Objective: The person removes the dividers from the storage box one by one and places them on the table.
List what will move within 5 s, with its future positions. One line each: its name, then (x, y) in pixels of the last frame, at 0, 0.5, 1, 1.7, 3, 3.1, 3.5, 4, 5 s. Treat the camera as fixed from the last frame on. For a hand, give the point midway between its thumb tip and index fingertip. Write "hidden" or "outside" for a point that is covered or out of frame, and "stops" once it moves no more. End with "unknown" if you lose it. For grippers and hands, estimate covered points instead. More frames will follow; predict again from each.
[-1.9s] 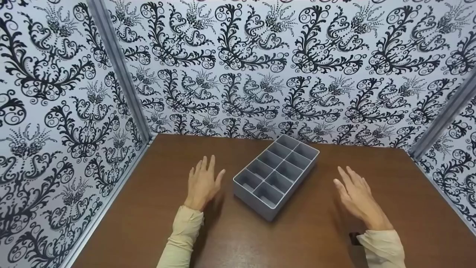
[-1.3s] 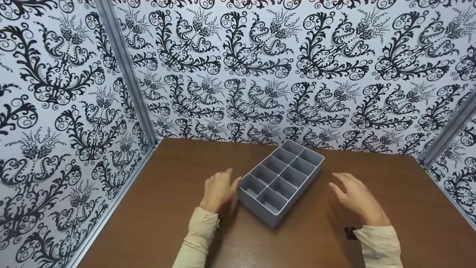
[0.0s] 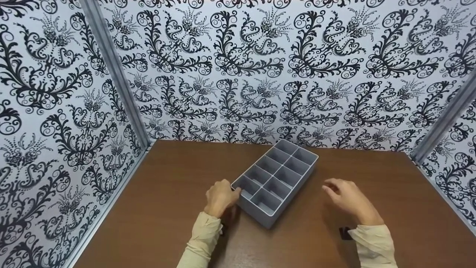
gray compartment storage box: (275, 181) (271, 183) (269, 186) (271, 193) stops
gray square divider: (300, 162) (300, 162) (300, 162) (300, 162) (300, 162) (300, 162) (300, 162) (299, 191) (297, 190)
left hand: (236, 192) (229, 192) (223, 192) (220, 193) (225, 204) stops
right hand: (325, 188) (323, 189) (321, 189) (321, 189) (312, 198) (310, 196) (305, 191) stops

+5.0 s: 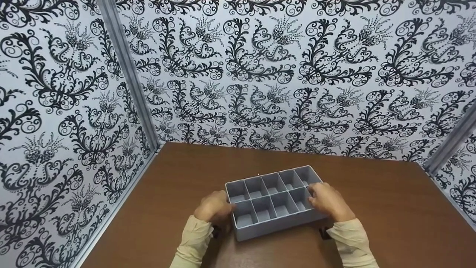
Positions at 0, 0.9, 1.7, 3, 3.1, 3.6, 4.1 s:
gray square divider: (309, 197) (309, 196) (309, 196) (309, 193) (309, 193) (311, 190) (311, 187)
right hand: (311, 200) (313, 198) (312, 196) (312, 192) (312, 192) (313, 186) (314, 182)

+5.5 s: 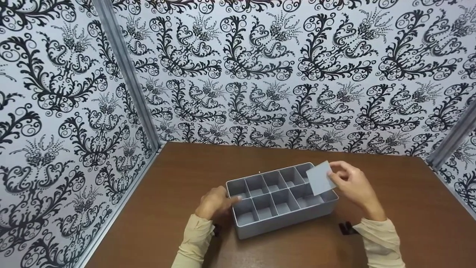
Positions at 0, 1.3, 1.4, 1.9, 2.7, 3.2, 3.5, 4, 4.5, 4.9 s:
gray square divider: (321, 178) (351, 174) (353, 175) (354, 181) (352, 187) (353, 188) (351, 192) stops
left hand: (236, 204) (236, 204) (236, 204) (236, 204) (236, 203) (235, 203) (235, 202) (240, 203) (253, 210) (252, 217)
right hand: (328, 172) (361, 172) (362, 173) (363, 179) (359, 185) (364, 189) (366, 188) (354, 181) (329, 181) (313, 185)

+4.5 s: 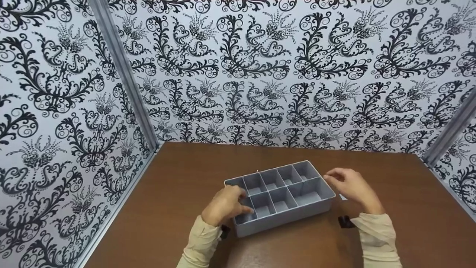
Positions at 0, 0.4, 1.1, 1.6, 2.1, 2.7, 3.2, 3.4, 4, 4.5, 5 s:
left hand: (251, 208) (251, 215) (250, 217) (251, 216) (251, 215) (246, 216) stops
right hand: (326, 179) (311, 183) (295, 191) (290, 194) (293, 202) (287, 203) (286, 203) (288, 202) (288, 202) stops

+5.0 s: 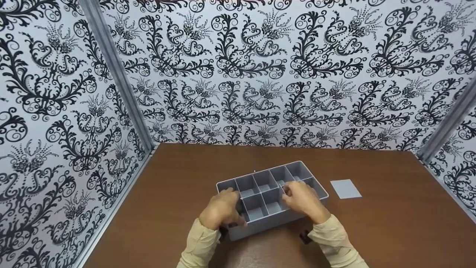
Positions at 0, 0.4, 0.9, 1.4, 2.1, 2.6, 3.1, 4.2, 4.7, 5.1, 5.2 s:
gray square divider: (283, 194) (283, 193) (284, 192) (283, 192) (283, 192) (283, 192) (283, 192) (286, 185) (288, 183) (291, 180) (294, 180)
right hand: (286, 198) (286, 196) (286, 193) (285, 192) (285, 191) (287, 193) (286, 194) (290, 180) (292, 177) (296, 175) (299, 175)

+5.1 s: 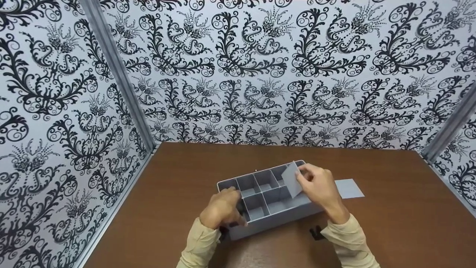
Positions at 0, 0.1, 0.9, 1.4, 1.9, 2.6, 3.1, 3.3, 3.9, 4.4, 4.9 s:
gray square divider: (292, 180) (295, 180) (332, 175) (341, 176) (354, 177) (366, 183) (368, 185) (367, 185) (368, 186) (365, 189) (368, 187)
right hand: (298, 175) (300, 175) (337, 169) (347, 169) (360, 172) (375, 177) (378, 180) (380, 183) (382, 187) (376, 187) (370, 191)

